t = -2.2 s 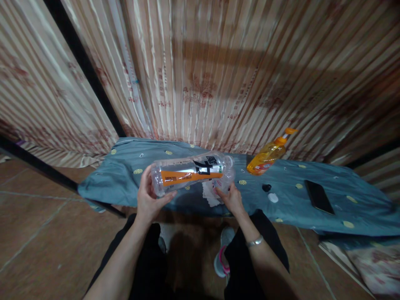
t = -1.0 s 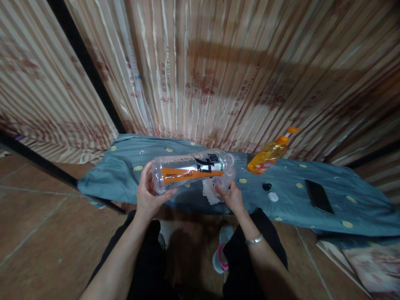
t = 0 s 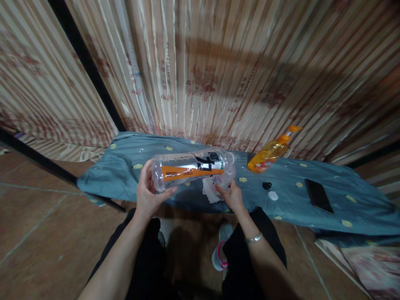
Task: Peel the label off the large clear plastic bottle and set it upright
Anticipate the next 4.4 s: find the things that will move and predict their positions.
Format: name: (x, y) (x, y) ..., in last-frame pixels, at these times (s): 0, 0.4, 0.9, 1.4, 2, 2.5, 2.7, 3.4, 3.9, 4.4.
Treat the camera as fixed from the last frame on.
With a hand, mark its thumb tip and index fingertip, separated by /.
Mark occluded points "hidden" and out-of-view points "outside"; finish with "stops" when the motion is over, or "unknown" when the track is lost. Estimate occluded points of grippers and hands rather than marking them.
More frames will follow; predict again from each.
right hand: (217, 185)/(224, 181) (217, 185)/(224, 181) (217, 184)/(224, 181) (216, 185)/(224, 182) (217, 184)/(224, 181) (216, 185)/(224, 181) (216, 185)/(224, 181) (216, 185)/(224, 181) (216, 185)/(226, 175) (222, 176)/(236, 162)

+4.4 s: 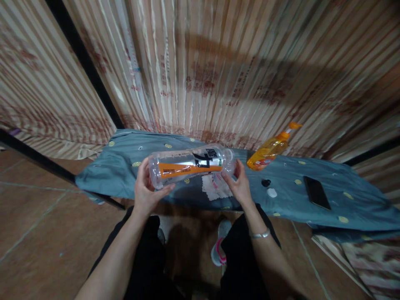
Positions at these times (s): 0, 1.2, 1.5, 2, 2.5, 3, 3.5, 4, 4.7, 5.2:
right hand: (222, 173)/(235, 159) (220, 162)/(222, 157) (222, 161)/(223, 156) (222, 160)/(223, 157) (222, 158)/(223, 159) (222, 158)/(223, 158) (223, 158)/(223, 159) (223, 157)/(223, 159) (223, 155)/(222, 157) (222, 157)/(225, 155)

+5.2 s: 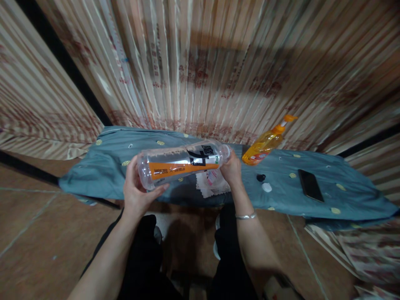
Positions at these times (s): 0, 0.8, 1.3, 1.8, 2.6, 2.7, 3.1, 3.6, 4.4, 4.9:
right hand: (216, 154)/(219, 151) (216, 162)/(220, 155) stops

